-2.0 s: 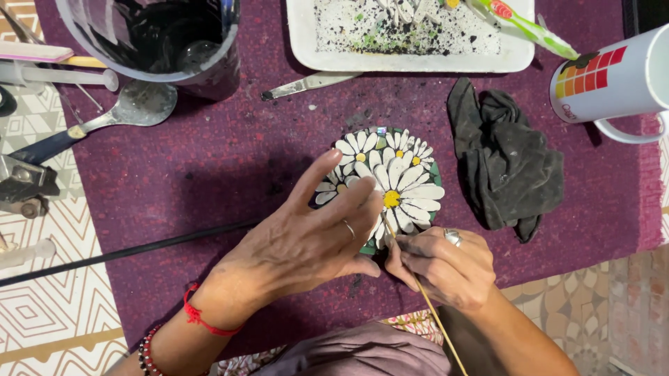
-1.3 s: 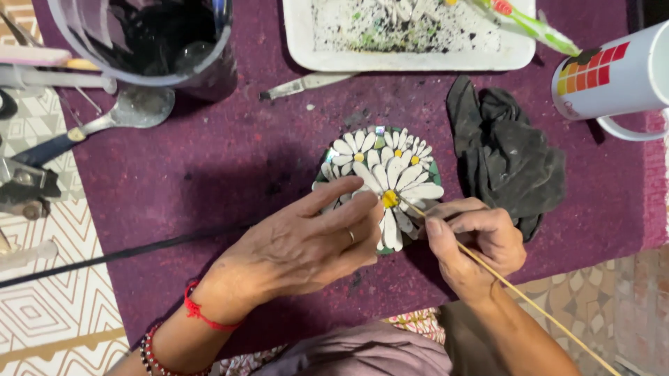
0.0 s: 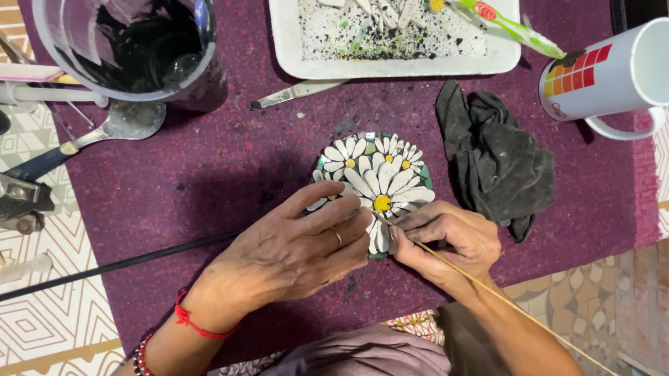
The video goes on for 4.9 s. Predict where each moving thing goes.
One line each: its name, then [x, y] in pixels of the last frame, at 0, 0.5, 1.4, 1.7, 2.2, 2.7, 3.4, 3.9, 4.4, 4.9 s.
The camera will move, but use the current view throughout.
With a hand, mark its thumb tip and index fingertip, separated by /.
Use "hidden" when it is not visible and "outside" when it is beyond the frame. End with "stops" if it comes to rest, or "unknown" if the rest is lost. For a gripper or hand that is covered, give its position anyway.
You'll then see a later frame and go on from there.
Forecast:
long wooden skewer: [494, 294] [511, 301] [490, 304] [490, 304] [493, 297] [493, 292] [492, 290] [491, 294] stops
left hand: [366, 249]/[365, 236] [355, 264]/[358, 243] [355, 256]/[360, 243] [355, 255]/[360, 244] [358, 251]/[358, 243] [360, 249]/[356, 245] [359, 251]/[353, 248] [359, 250]/[350, 248] [362, 253]/[344, 253] [363, 253]/[344, 253]
right hand: [391, 230]/[414, 243] [407, 228]/[426, 245] [394, 230]/[419, 248] stops

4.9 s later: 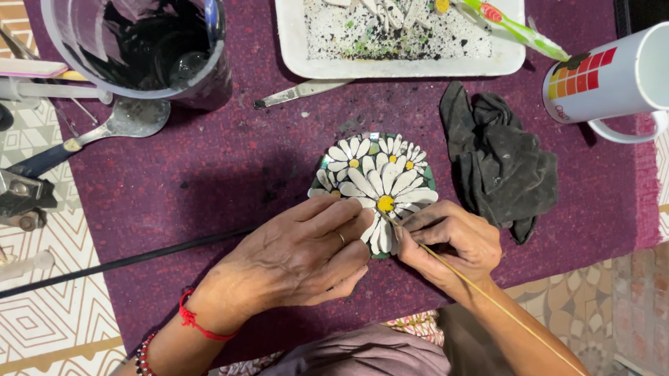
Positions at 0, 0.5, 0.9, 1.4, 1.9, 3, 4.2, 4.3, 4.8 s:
left hand: [367, 254]/[348, 254] [366, 255]/[348, 253] [366, 256]/[351, 252] [370, 259]/[351, 251] [347, 247]/[364, 235] [357, 240]/[362, 239] stops

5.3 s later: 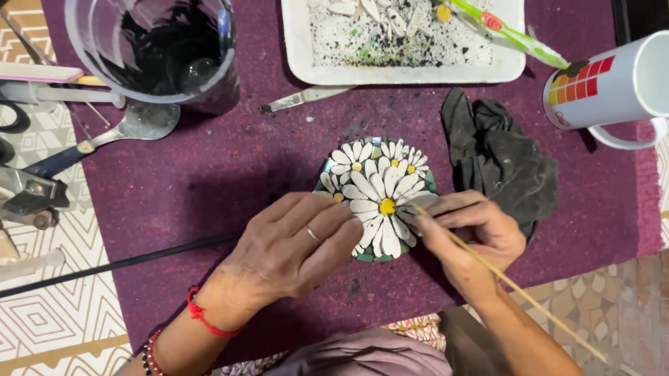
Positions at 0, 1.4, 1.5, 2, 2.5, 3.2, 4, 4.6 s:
long wooden skewer: [508, 281] [503, 275] [507, 277] [505, 276] [508, 275] [506, 277] [536, 292] [530, 311]
left hand: [354, 238]/[356, 229] [340, 217]/[371, 204] [341, 219]/[372, 204] [340, 219]/[371, 205] [339, 220]/[369, 206] [343, 220]/[369, 204] [347, 232]/[380, 201] [352, 236]/[368, 228]
right hand: [419, 216]/[442, 227] [399, 218]/[422, 236] [401, 216]/[429, 238] [402, 214]/[426, 235] [403, 214]/[429, 235] [403, 213]/[427, 235] [424, 214]/[450, 236] [417, 220]/[447, 248]

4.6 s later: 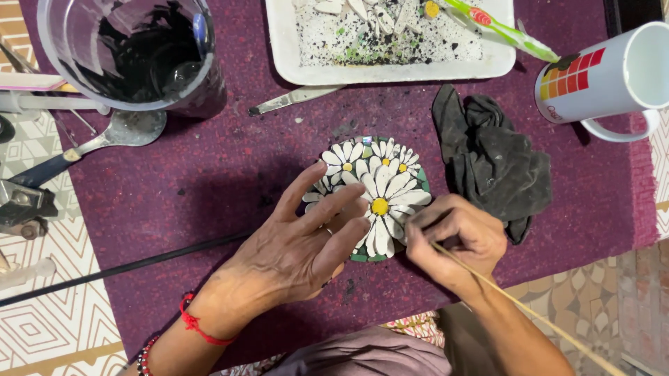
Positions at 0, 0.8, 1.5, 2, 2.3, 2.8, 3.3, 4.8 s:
long wooden skewer: [523, 308] [447, 114] [451, 69] stops
green toothbrush: [490, 23] [490, 23] [507, 7] [428, 220] [452, 188] [459, 166] stops
dark gray cloth: [494, 164] [494, 164] [494, 164] [494, 164] [494, 164] [494, 164] [494, 164] [589, 164]
left hand: [342, 238]/[357, 230] [329, 219]/[351, 210] [277, 243]/[282, 218] [250, 234]/[280, 218] [296, 235]/[285, 217] [590, 349]/[530, 153] [416, 207]/[450, 137] [652, 163]/[611, 110]
right hand: [407, 219]/[437, 248] [468, 118]/[473, 107] [545, 68]/[554, 13] [459, 250]/[463, 231] [485, 224]/[488, 202] outside/[594, 210] outside/[661, 34] [598, 152]/[575, 145]

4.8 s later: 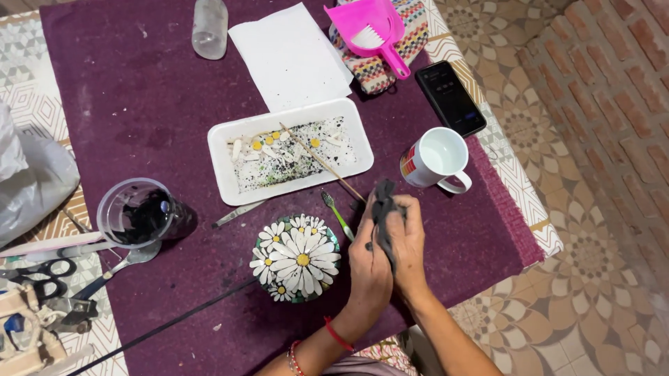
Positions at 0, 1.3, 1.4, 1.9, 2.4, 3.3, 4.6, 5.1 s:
long wooden skewer: [324, 164] [324, 164] [324, 164] [324, 164] [324, 164] [324, 164] [393, 237] [387, 243]
dark gray cloth: [385, 219] [393, 258] [401, 266] [435, 294] [405, 304] [389, 240] stops
left hand: [388, 217]/[383, 189] [391, 245]/[374, 237] [392, 231]/[397, 271] [429, 286]/[401, 296] [425, 244]/[425, 245] [257, 263]/[259, 243] [302, 280]/[269, 241] [301, 279]/[269, 243]
right hand: [393, 211]/[389, 207] [402, 261]/[398, 240] [418, 251]/[412, 254] [439, 208]/[427, 210] [429, 315]/[430, 266] [352, 240]/[351, 233] [331, 221]/[344, 225] [325, 228]/[339, 232]

